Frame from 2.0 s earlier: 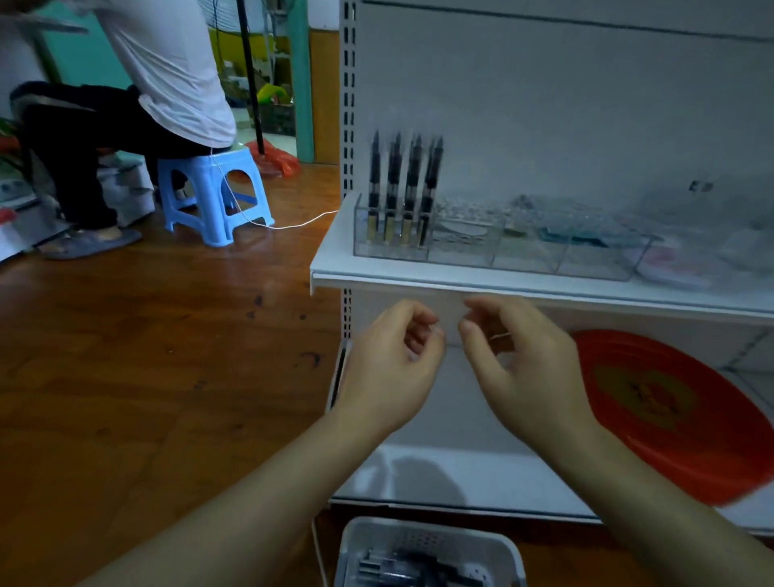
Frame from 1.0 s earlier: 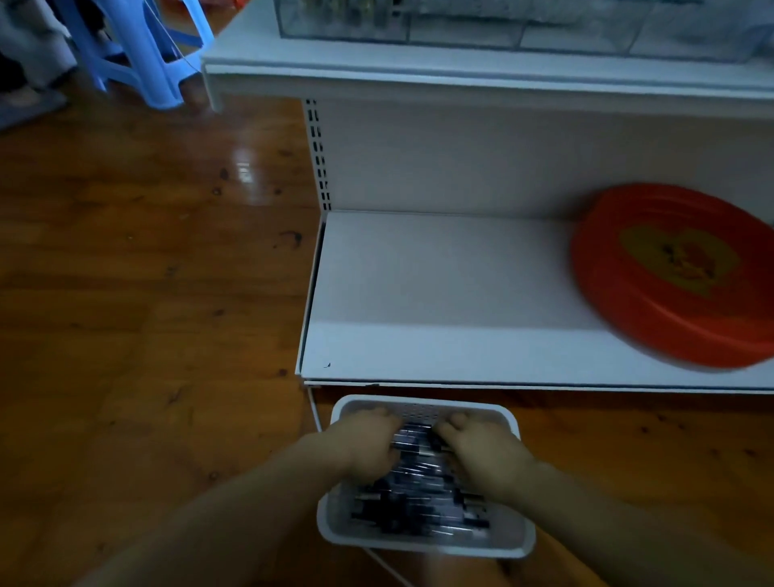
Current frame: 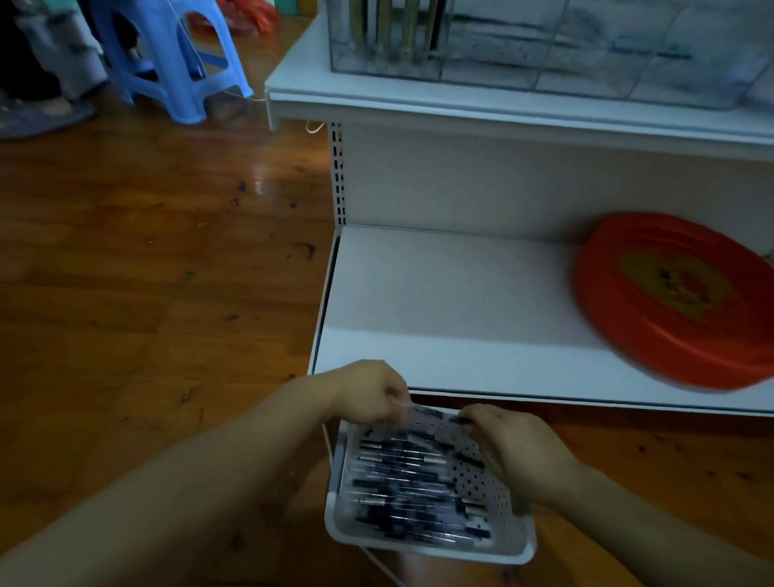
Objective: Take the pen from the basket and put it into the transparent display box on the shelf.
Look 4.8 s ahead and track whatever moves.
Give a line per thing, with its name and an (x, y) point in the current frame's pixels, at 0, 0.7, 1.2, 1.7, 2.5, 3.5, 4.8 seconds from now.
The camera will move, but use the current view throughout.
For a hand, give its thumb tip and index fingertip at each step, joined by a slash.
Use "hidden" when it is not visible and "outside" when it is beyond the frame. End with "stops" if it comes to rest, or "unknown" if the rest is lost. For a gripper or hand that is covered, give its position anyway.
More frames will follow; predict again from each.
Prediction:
black pen with clear cap: (423, 411) (467, 295) (499, 200) outside outside outside outside
left hand: (405, 411)/(403, 413) (474, 261)/(490, 281) (519, 139)/(548, 164) outside outside (476, 107)/(471, 106) (412, 434)/(414, 437)
right hand: (464, 427)/(454, 416) (504, 300)/(484, 328) (562, 86)/(573, 17) outside outside (547, 109)/(555, 71) (459, 450)/(443, 443)

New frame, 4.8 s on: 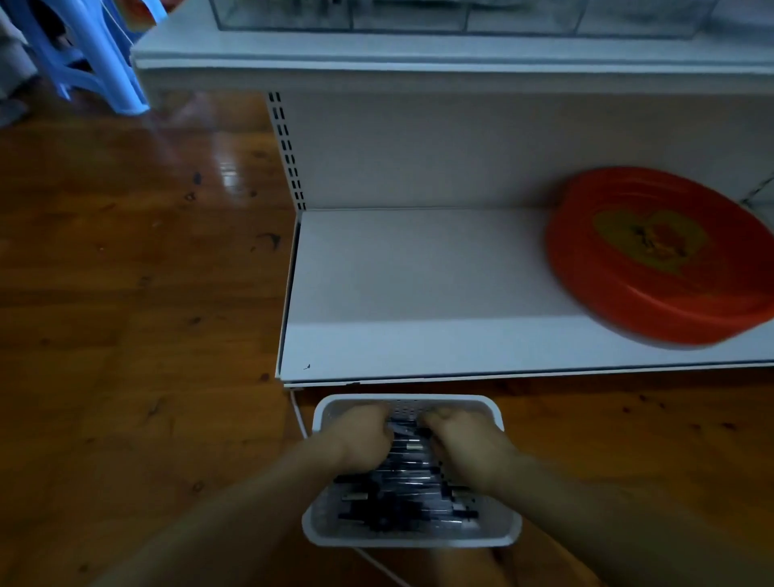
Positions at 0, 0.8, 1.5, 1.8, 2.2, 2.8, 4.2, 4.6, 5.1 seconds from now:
black pen with clear cap: hidden (439, 389) (442, 304) (446, 274) (466, 144) outside outside stops
left hand: (390, 423)/(393, 425) (421, 364)/(422, 358) (422, 243)/(442, 253) (439, 199)/(468, 212) (436, 45)/(475, 80) outside (439, 36)/(418, 32) (432, 294)/(431, 276) (397, 436)/(399, 427)
right hand: (441, 433)/(424, 428) (424, 383)/(428, 374) (436, 268)/(435, 220) (435, 232)/(443, 161) (485, 37)/outside unknown

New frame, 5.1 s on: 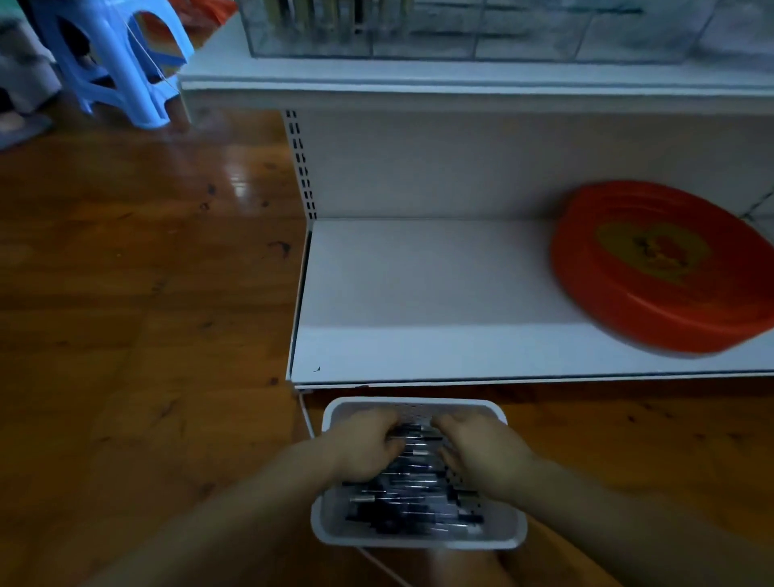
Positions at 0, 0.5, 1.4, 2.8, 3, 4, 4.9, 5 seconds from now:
black pen with clear cap: hidden hidden (452, 296) outside outside outside stops
left hand: (404, 438)/(406, 430) (393, 439)/(399, 427) (463, 276)/(462, 286) outside outside outside (421, 406)/(422, 405) (411, 427)/(409, 421)
right hand: (440, 440)/(437, 430) (452, 444)/(434, 433) (459, 353)/(484, 346) outside outside outside (433, 414)/(426, 384) (432, 432)/(423, 409)

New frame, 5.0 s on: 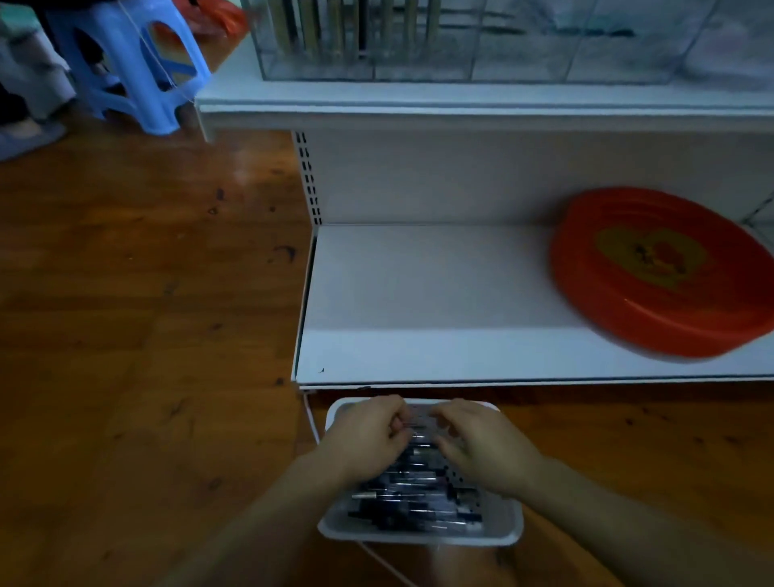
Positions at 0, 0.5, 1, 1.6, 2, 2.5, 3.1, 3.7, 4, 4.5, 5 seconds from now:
black pen with clear cap: hidden hidden (428, 403) (452, 277) (476, 203) outside outside outside outside outside outside
left hand: (411, 427)/(410, 421) (397, 463)/(401, 454) (413, 400)/(413, 397) (446, 243)/(464, 247) (485, 162)/(504, 183) outside outside outside outside outside (450, 238)/(442, 231)
right hand: (432, 432)/(423, 409) (435, 458)/(432, 459) (455, 418)/(451, 416) (490, 267)/(484, 251) (500, 129)/(496, 97) outside outside outside outside outside (475, 240)/(479, 198)

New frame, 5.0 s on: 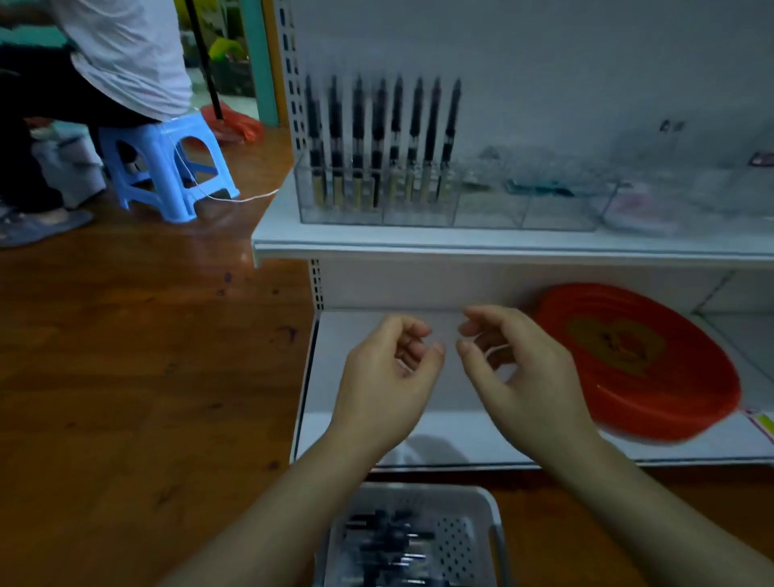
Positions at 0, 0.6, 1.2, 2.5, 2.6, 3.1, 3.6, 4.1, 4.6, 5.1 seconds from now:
black pen with clear cap: hidden hidden hidden (445, 323) (450, 311) (464, 140) (420, 81) (407, 130) (398, 144) (398, 144)
left hand: (441, 340)/(434, 335) (405, 534)/(400, 518) (387, 535)/(396, 511) (453, 312)/(470, 311) (453, 299)/(470, 304) (408, 164)/(406, 154) (368, 177)/(295, 125) (357, 176)/(294, 128) (348, 172)/(292, 123) (401, 246)/(390, 252)
right hand: (461, 343)/(462, 310) (429, 546)/(420, 508) (433, 523)/(425, 526) (477, 293)/(479, 254) (462, 271)/(465, 231) (493, 48)/(500, 1) outside (414, 34)/(404, 4) (417, 77)/(412, 11) (443, 269)/(445, 243)

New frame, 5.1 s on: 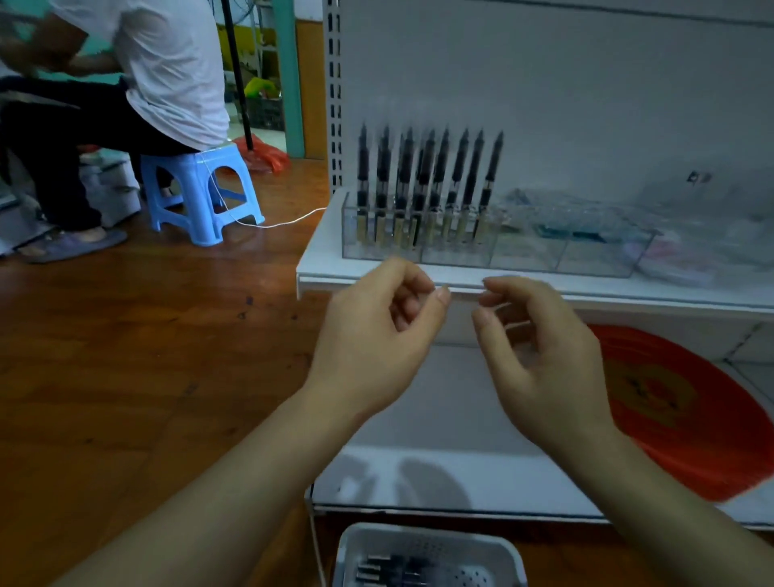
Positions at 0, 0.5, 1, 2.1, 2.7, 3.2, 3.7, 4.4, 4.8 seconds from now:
black pen with clear cap: hidden hidden hidden (445, 454) (472, 358) (503, 169) (471, 144) (450, 191) (450, 191)
left hand: (444, 288)/(434, 293) (423, 512)/(418, 509) outside (442, 457)/(458, 475) (475, 367)/(489, 388) (434, 198)/(437, 196) (385, 205)/(345, 177) (382, 208)/(347, 175) (465, 303)/(460, 316)
right hand: (484, 311)/(485, 286) (446, 559)/(442, 525) outside/(433, 586) (485, 409)/(479, 420) (495, 329)/(504, 289) (537, 123)/(561, 70) (482, 90)/(487, 42) (483, 156)/(494, 80) (504, 306)/(512, 263)

